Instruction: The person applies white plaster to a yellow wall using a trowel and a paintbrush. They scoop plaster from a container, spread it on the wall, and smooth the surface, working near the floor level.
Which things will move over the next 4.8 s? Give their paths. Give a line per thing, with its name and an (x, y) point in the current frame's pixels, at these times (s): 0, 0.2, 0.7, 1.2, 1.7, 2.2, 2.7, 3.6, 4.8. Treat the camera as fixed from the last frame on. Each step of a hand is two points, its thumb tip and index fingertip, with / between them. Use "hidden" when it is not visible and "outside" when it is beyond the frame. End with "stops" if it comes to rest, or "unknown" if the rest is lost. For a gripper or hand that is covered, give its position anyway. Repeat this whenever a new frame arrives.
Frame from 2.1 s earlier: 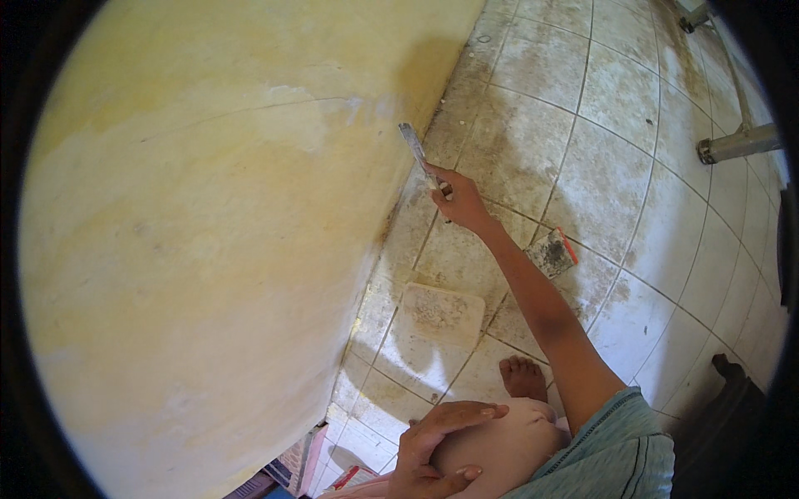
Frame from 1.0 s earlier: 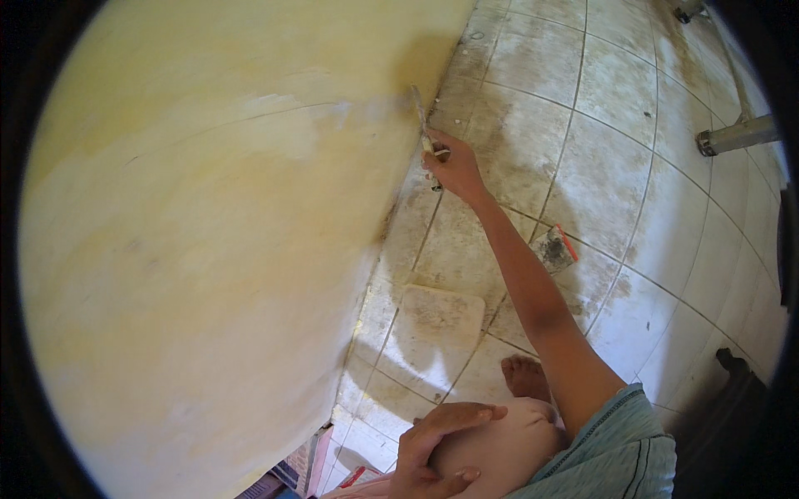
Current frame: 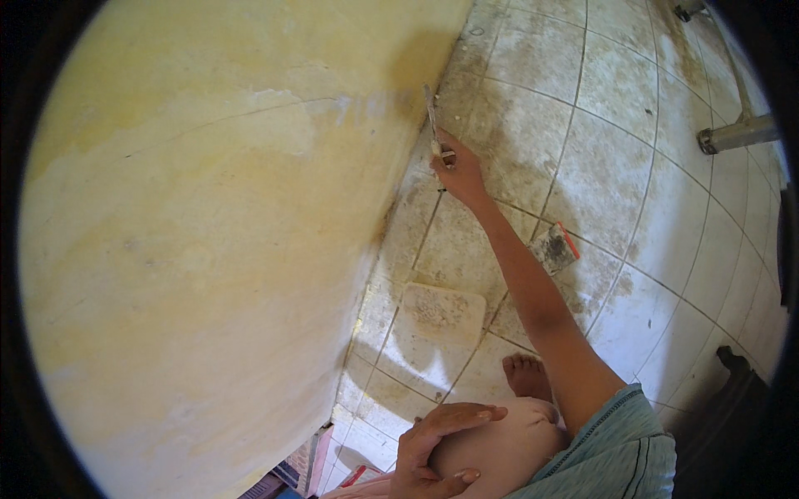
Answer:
metal putty knife with plaster-covered handle: (434, 133) (410, 136) (438, 141) (437, 158) (393, 146) (430, 130) (436, 126) (438, 144) (385, 177)
left hand: (478, 473)/(481, 408) (475, 473)/(481, 407) (483, 475)/(489, 406) (477, 477)/(484, 410) (481, 477)/(486, 410) (483, 474)/(484, 408) (477, 478)/(481, 412) (480, 479)/(482, 415) (502, 492)/(508, 428)
right hand: (431, 158)/(434, 128) (404, 162)/(407, 132) (437, 161)/(437, 135) (435, 174)/(435, 148) (384, 168)/(389, 144) (430, 147)/(429, 128) (437, 143)/(436, 123) (438, 161)/(434, 140) (389, 201)/(385, 169)

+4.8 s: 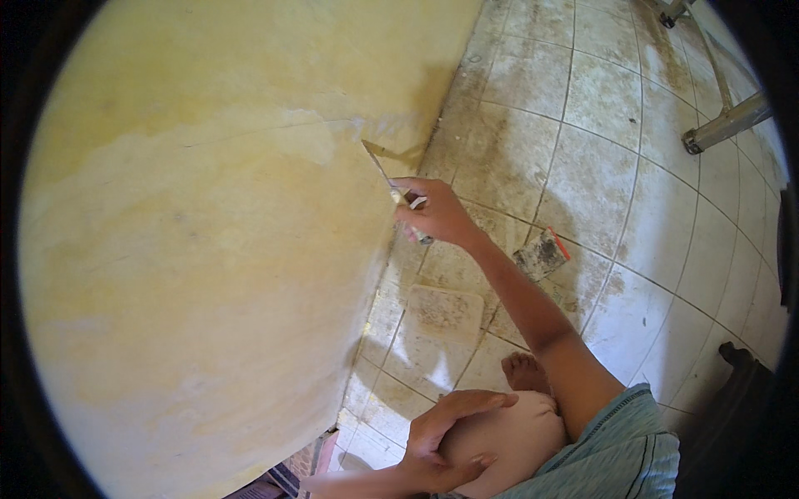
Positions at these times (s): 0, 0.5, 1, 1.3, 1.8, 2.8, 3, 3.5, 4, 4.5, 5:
metal putty knife with plaster-covered handle: (392, 187) (380, 181) (381, 177) (395, 161) (375, 169) (358, 165) (349, 171) (389, 171) (383, 175) (383, 181) (378, 186)
left hand: (491, 460)/(495, 396) (483, 452)/(487, 400) (378, 462)/(371, 432) (388, 428)/(376, 403) (383, 419)/(371, 394) (382, 418)/(365, 390) (382, 417)/(365, 390) (385, 417)/(370, 389) stops
right hand: (396, 207)/(393, 181) (381, 209)/(376, 184) (381, 200)/(379, 174) (393, 185)/(392, 158) (374, 196)/(374, 163) (355, 197)/(357, 162) (345, 204)/(347, 171) (395, 209)/(392, 177) (393, 202)/(383, 170) (393, 208)/(383, 177) (383, 214)/(378, 184)

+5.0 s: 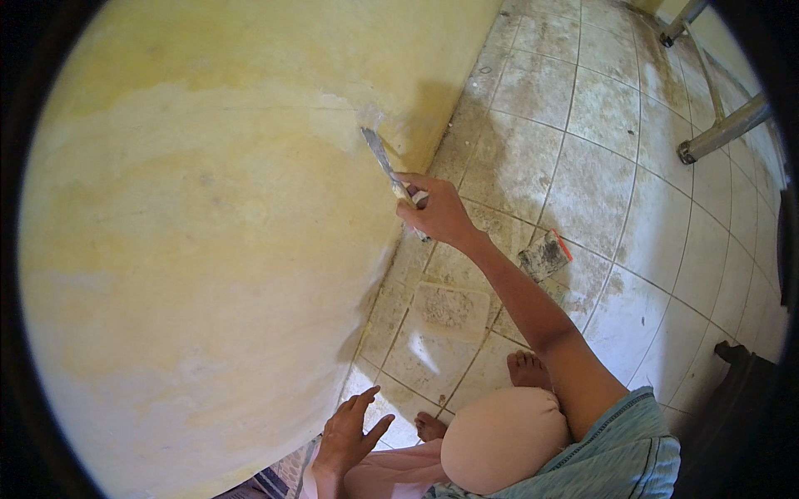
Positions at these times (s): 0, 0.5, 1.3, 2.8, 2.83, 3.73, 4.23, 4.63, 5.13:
metal putty knife with plaster-covered handle: (395, 180) (403, 162) (372, 206) (410, 157) (409, 154) (387, 154) (371, 183) (365, 176) (416, 162)
right hand: (398, 206)/(393, 178) (408, 185)/(401, 159) (371, 230)/(372, 203) (404, 181)/(405, 165) (403, 178)/(405, 161) (375, 179)/(390, 160) (364, 205)/(376, 180) (358, 199)/(370, 174) (424, 172)/(415, 158)

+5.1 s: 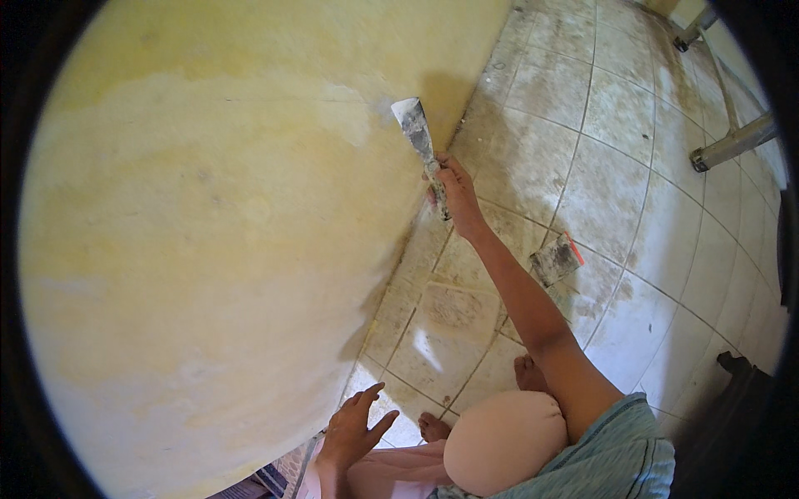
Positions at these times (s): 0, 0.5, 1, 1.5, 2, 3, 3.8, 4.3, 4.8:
metal putty knife with plaster-covered handle: (428, 158) (412, 153) (390, 156) (434, 148) (407, 175) (408, 196) (429, 108) (448, 108) (440, 106)
left hand: (395, 414)/(379, 386) (393, 411)/(375, 383) (388, 405)/(372, 378) (387, 402)/(372, 375) (387, 405)/(372, 374) (388, 400)/(372, 370) (389, 397)/(373, 374) (389, 398)/(373, 375) (387, 402)/(371, 380)
right hand: (436, 169)/(427, 154) (412, 179)/(415, 146) (386, 189)/(391, 151) (436, 177)/(435, 145) (417, 202)/(412, 168) (411, 221)/(412, 185) (463, 113)/(425, 94) (477, 118)/(446, 96) (466, 115)/(439, 95)

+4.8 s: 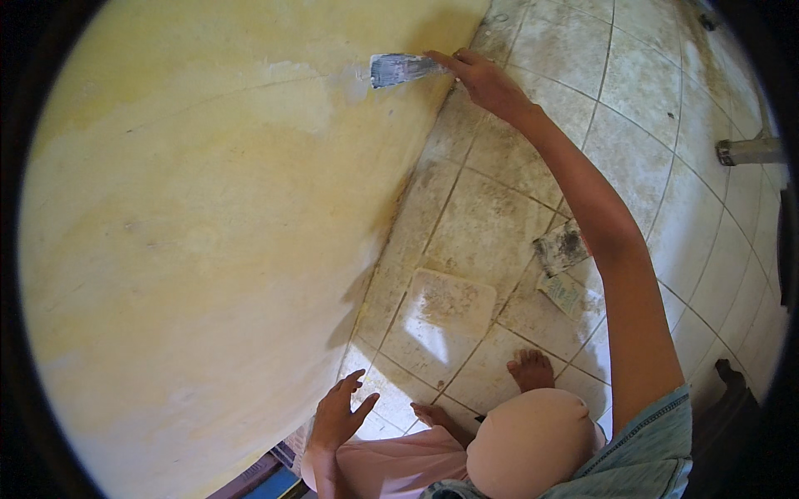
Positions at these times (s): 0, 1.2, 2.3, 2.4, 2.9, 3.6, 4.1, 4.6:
metal putty knife with plaster-covered handle: (428, 65) (430, 107) (392, 134) (382, 141) (365, 165) (383, 146) (383, 143) (350, 149)
right hand: (461, 74)/(426, 51) (451, 122)/(429, 89) (394, 166)/(398, 121) (382, 172)/(388, 126) (364, 195)/(372, 149) (375, 179)/(383, 147) (378, 174)/(385, 143) (340, 181)/(356, 149)

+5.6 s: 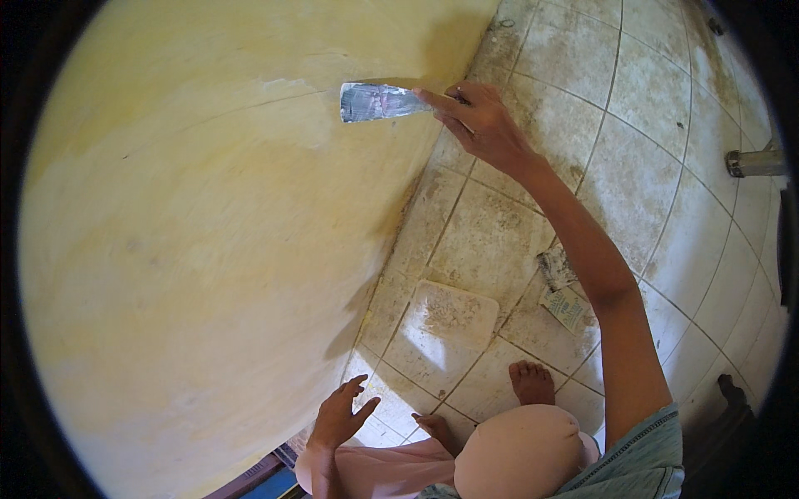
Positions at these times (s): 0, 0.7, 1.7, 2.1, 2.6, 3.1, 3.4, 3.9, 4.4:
metal putty knife with plaster-covered handle: (416, 101) (413, 88) (437, 88) (439, 99) (434, 102) (446, 107) (375, 144) (350, 191) (357, 187)
left hand: (378, 401)/(365, 379) (380, 397)/(365, 374) (379, 397)/(364, 374) (379, 395)/(365, 372) (379, 395)/(364, 372) (380, 397)/(365, 374) (377, 407)/(361, 382) (370, 415)/(354, 390) (369, 418)/(352, 392)
right hand: (438, 116)/(417, 91) (438, 104)/(418, 78) (459, 108)/(442, 81) (455, 117)/(440, 89) (452, 122)/(440, 93) (444, 138)/(443, 101) (374, 168)/(380, 122) (353, 220)/(354, 168) (359, 207)/(357, 162)

